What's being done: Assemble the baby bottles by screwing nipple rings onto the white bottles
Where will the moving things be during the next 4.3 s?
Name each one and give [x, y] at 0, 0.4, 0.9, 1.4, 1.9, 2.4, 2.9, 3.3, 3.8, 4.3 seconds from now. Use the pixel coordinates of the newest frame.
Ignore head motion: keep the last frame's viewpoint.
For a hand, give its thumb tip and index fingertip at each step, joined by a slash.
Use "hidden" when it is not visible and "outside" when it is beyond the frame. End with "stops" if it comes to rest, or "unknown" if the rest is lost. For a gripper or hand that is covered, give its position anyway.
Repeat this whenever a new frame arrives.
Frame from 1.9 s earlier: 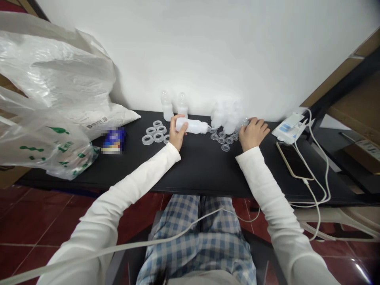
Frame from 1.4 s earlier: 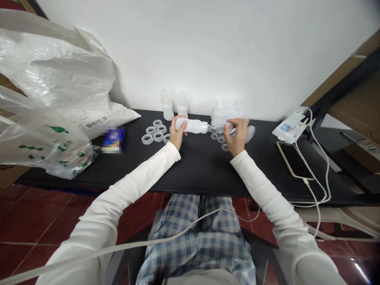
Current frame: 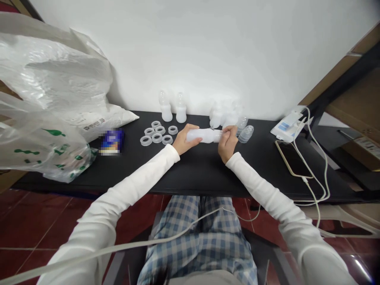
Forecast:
white baby bottle with nipple: [202, 136] [203, 132] [177, 115] [168, 114] stops
clear dome cap: [220, 136] [221, 133] [180, 100] [167, 103] stops
translucent screw ring: [173, 130] [173, 130] [173, 130] [173, 130] [173, 130] [190, 130] [193, 130] [192, 129] [195, 128] [196, 130]
clear silicone nipple: hidden hidden hidden hidden hidden [208, 127] [204, 129] [201, 128] [199, 129] [198, 130]
left hand: [202, 139]/[197, 129] [203, 141]/[203, 127] [185, 121]/[176, 113] [174, 118]/[164, 114] [173, 119]/[164, 116] [191, 136]/[191, 132] [194, 134]/[189, 127] [195, 130]/[189, 127] [198, 130]/[196, 123] [200, 133]/[198, 125]
right hand: [226, 131]/[222, 131] [229, 125]/[223, 126] [208, 133]/[207, 134] [207, 136]/[207, 132] [206, 133]/[208, 132] [210, 131]/[205, 129] [205, 131]/[201, 131] [203, 126]/[199, 125] [201, 126]/[200, 125] [201, 128]/[201, 128]

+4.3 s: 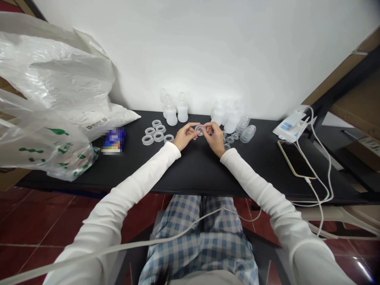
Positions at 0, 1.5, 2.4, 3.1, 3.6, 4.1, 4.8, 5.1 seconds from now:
translucent screw ring: [198, 130] [198, 134] [198, 133] [199, 132] [199, 133] [200, 134] [221, 121] [236, 122]
clear silicone nipple: [199, 130] [198, 133] [198, 133] [199, 131] [199, 132] [200, 132] [223, 121] [238, 121]
left hand: [201, 132]/[200, 125] [200, 132]/[194, 133] [197, 137]/[193, 132] [198, 135]/[195, 131] [200, 135]/[194, 132] [202, 132]/[195, 132] [211, 126]/[208, 119] [221, 120]/[214, 115]
right hand: [202, 127]/[203, 127] [197, 131]/[201, 133] [196, 133]/[200, 132] [199, 132]/[202, 130] [196, 133]/[202, 131] [199, 130]/[203, 131] [216, 120]/[221, 117] [230, 116]/[236, 117]

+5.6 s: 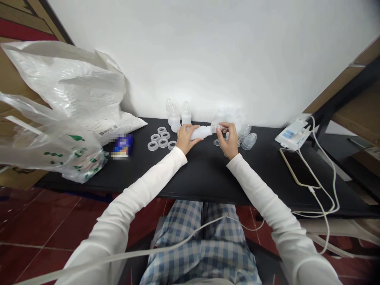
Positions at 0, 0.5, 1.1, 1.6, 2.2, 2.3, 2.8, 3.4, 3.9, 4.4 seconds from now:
translucent screw ring: [214, 127] [207, 137] [204, 139] [208, 138] [209, 141] [209, 141] [206, 131] [208, 134] [211, 143] [211, 141]
clear silicone nipple: [220, 127] [212, 137] [209, 138] [213, 138] [214, 141] [214, 141] [212, 130] [214, 132] [217, 143] hidden
white baby bottle: [201, 132] [194, 138] [191, 142] [194, 138] [197, 139] [197, 139] [193, 135] [195, 137] [198, 147] [200, 143]
clear dome cap: hidden hidden hidden hidden hidden hidden [247, 132] [226, 130] [216, 143] [216, 141]
left hand: [203, 138]/[199, 127] [197, 139]/[196, 131] [193, 130]/[193, 143] [199, 145]/[197, 130] [200, 145]/[201, 133] [199, 143]/[201, 134] [199, 140]/[193, 127] [201, 142]/[196, 130] [204, 144]/[201, 143] [206, 149]/[203, 136]
right hand: [218, 129]/[218, 124] [213, 137]/[209, 140] [210, 141]/[205, 142] [211, 135]/[210, 129] [208, 140]/[210, 142] [208, 140]/[210, 141] [245, 124]/[250, 125] [232, 124]/[229, 124] [215, 139]/[215, 138] [217, 131]/[214, 136]

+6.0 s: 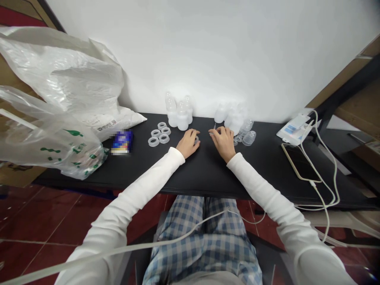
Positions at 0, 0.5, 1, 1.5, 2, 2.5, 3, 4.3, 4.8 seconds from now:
translucent screw ring: [195, 139] [199, 132] [205, 136] [204, 139] [203, 140] [203, 137] [203, 138] [204, 140] [205, 136]
clear silicone nipple: [214, 130] [210, 134] [206, 137] [204, 139] [203, 139] [203, 137] [203, 137] [204, 138] [208, 132]
left hand: [198, 141]/[199, 134] [199, 133]/[194, 132] [203, 131]/[201, 133] [207, 137]/[202, 136] [206, 139]/[203, 137] [203, 140]/[198, 136] [201, 141]/[198, 137] [207, 138]/[200, 139] [205, 137]/[202, 132]
right hand: [211, 134]/[209, 131] [213, 132]/[209, 128] [208, 135]/[209, 134] [205, 135]/[205, 135] [203, 137]/[206, 139] [204, 137]/[204, 135] [202, 138]/[204, 137] [204, 136]/[207, 138] [208, 132]/[208, 133]

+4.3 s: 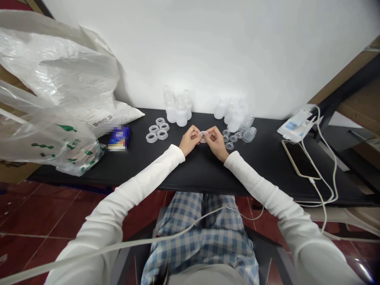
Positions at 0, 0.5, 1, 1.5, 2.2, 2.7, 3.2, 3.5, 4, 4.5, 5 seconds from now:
translucent screw ring: [203, 136] [204, 132] [235, 125] [223, 120] [208, 127] [207, 131] [208, 132] [207, 130] [208, 131] [210, 128] [212, 126]
clear silicone nipple: [203, 135] [208, 128] [239, 127] [229, 120] [214, 128] [212, 131] [213, 132] [212, 130] [213, 132] [216, 129] [218, 126]
white baby bottle: [219, 111] [219, 111] [218, 112] [205, 124] [193, 126] [194, 132] [194, 131] [192, 129] [194, 131] [194, 127] [196, 127]
left hand: [206, 134]/[199, 135] [205, 133]/[201, 128] [222, 118]/[215, 109] [204, 133]/[200, 124] [190, 120]/[187, 122] [191, 120]/[192, 136] [190, 120]/[189, 130] [187, 118]/[186, 126] [189, 121]/[188, 130] [191, 124]/[188, 122] [199, 135]/[193, 120]
right hand: [203, 132]/[206, 135] [208, 128]/[207, 129] [232, 118]/[237, 122] [227, 118]/[229, 118] [212, 131]/[213, 131] [216, 133]/[210, 139] [215, 133]/[209, 135] [210, 136]/[208, 132] [214, 134]/[208, 138] [212, 131]/[212, 127] [216, 127]/[216, 124]

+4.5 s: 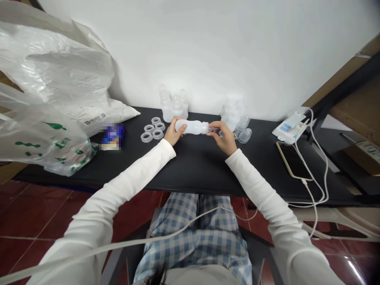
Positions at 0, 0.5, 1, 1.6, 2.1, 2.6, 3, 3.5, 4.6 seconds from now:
translucent screw ring: [205, 128] [208, 127] [209, 133] [210, 130] [210, 134] [213, 133] [210, 128] [202, 122] [209, 136]
clear silicone nipple: [211, 129] [214, 127] [214, 133] [215, 131] [216, 134] [217, 133] [216, 128] [209, 120] [213, 136]
white baby bottle: [189, 127] [192, 127] [192, 132] [194, 129] [194, 133] [198, 133] [195, 131] [189, 127] [194, 138]
clear dome cap: hidden hidden hidden hidden hidden hidden hidden [250, 123] [214, 136]
left hand: [187, 124]/[184, 122] [195, 136]/[189, 120] [194, 137]/[192, 127] [193, 136]/[193, 124] [195, 138]/[193, 126] [199, 142]/[198, 126] [198, 137]/[192, 125] [187, 124]/[185, 126] [194, 125]/[192, 139]
right hand: [208, 132]/[208, 128] [211, 128]/[211, 124] [205, 139]/[206, 126] [207, 131]/[207, 127] [206, 133]/[208, 129] [212, 128]/[212, 132] [229, 118]/[228, 121] [250, 116]/[252, 121] [216, 130]/[209, 132]

